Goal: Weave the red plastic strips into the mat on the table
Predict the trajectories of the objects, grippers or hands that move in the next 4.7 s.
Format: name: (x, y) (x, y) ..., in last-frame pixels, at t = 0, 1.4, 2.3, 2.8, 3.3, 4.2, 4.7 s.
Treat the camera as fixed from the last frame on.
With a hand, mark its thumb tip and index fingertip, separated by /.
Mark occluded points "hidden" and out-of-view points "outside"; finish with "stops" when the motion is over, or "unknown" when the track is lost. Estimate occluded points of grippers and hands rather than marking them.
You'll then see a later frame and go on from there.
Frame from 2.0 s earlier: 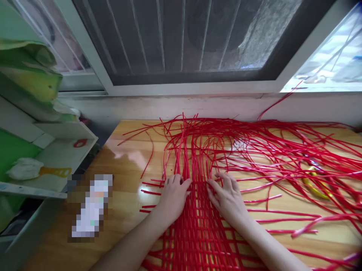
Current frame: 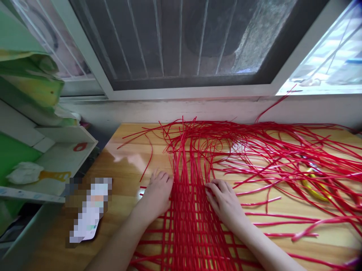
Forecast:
long red plastic strip: (170, 167) (164, 164) (171, 162) (169, 162) (171, 160) (175, 143) (176, 153)
left hand: (167, 195)/(175, 185) (164, 180)/(167, 179) (167, 189)/(173, 181) (170, 188)/(173, 186) (174, 190)/(175, 184) (176, 190)/(182, 182) (177, 190)/(183, 183)
right hand: (209, 191)/(205, 186) (204, 189)/(200, 187) (173, 171)/(171, 166) (169, 168)/(167, 164) (172, 165)/(173, 159) (179, 117)/(178, 100) (176, 133)/(175, 126)

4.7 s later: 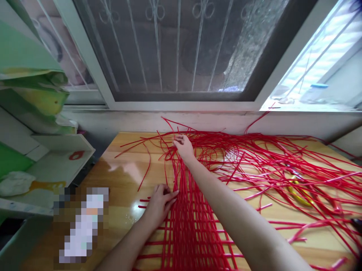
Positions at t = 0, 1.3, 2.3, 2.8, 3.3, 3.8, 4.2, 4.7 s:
red woven plastic mat: (192, 232) (195, 238) (195, 246) (196, 246) (196, 247) (196, 248) (196, 252) (197, 254)
long red plastic strip: (175, 162) (168, 174) hidden hidden hidden hidden hidden hidden
left hand: (175, 198)/(181, 191) (147, 181)/(145, 165) (196, 205)/(189, 192) (196, 205)/(189, 193) (195, 202)/(186, 196) (196, 206)/(187, 195) (194, 215)/(190, 201) (194, 216)/(190, 202)
right hand: (174, 143)/(172, 136) (202, 200)/(206, 186) (202, 199)/(205, 196) (201, 199)/(207, 200) (205, 198)/(205, 202) (201, 215)/(200, 199) (203, 218)/(202, 204) (202, 218)/(201, 206)

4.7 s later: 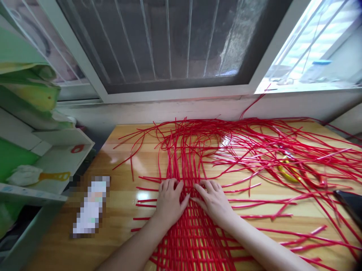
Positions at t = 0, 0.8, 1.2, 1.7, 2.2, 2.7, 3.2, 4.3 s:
left hand: (187, 194)/(184, 183) (187, 203)/(181, 189) (185, 201)/(181, 191) (184, 200)/(178, 185) (184, 199)/(178, 184) (184, 199)/(178, 187) (186, 195)/(178, 176) (184, 196)/(178, 183)
right hand: (194, 196)/(194, 186) (197, 198)/(193, 191) (196, 204)/(192, 192) (194, 200)/(191, 187) (194, 198)/(190, 187) (194, 198)/(191, 189) (194, 196)/(190, 179) (193, 191)/(191, 184)

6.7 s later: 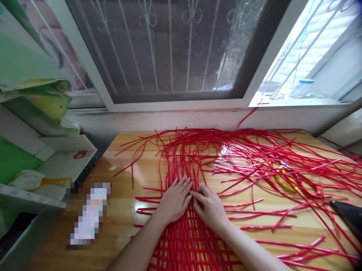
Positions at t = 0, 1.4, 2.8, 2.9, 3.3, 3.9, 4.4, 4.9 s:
red woven plastic mat: (186, 231) (188, 231) (190, 223) (190, 224) (189, 227) (188, 227) stops
left hand: (191, 197)/(195, 183) (194, 198)/(196, 182) (210, 201)/(209, 186) (209, 199)/(206, 188) (211, 203)/(205, 184) unknown
right hand: (197, 198)/(191, 192) (199, 197)/(195, 181) (230, 179)/(227, 177) (223, 179)/(220, 178) (223, 206)/(216, 198) (218, 235)/(216, 211) (222, 179)/(216, 177) (241, 179)/(236, 180)

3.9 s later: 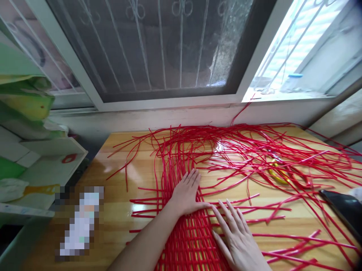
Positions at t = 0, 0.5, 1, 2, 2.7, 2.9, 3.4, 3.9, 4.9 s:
red woven plastic mat: (185, 226) (185, 226) (186, 224) (187, 219) stops
red plastic strip: hidden hidden (234, 167) (219, 170) (216, 170) (215, 171) (212, 171) (205, 171) (200, 172)
right hand: (215, 232)/(212, 208) (217, 176)/(212, 174) (236, 174)/(231, 175) (196, 173)/(200, 175) (196, 174)/(199, 175) (195, 173)/(200, 175) (194, 177)/(197, 178) (199, 172)/(205, 176) (201, 169)/(206, 172)

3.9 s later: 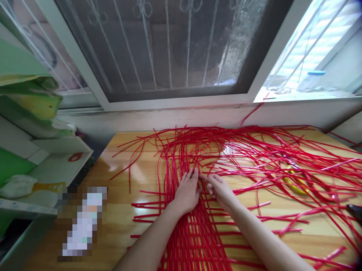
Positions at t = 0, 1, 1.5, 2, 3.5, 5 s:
red woven plastic mat: (191, 227) (192, 228) (192, 227) (192, 227) (179, 248) (182, 243)
red plastic strip: (212, 176) (206, 177) (204, 175) (204, 174) (179, 187) (177, 188)
left hand: (200, 189)/(199, 170) (204, 191)/(190, 164) (204, 195)/(206, 176) (204, 198)/(208, 176) (159, 203)/(158, 191) (183, 189)/(185, 179)
right hand: (205, 177)/(211, 182) (208, 174)/(213, 178) (204, 174)/(207, 175) (213, 172)/(215, 171) (196, 184)/(202, 185) (199, 181)/(203, 182)

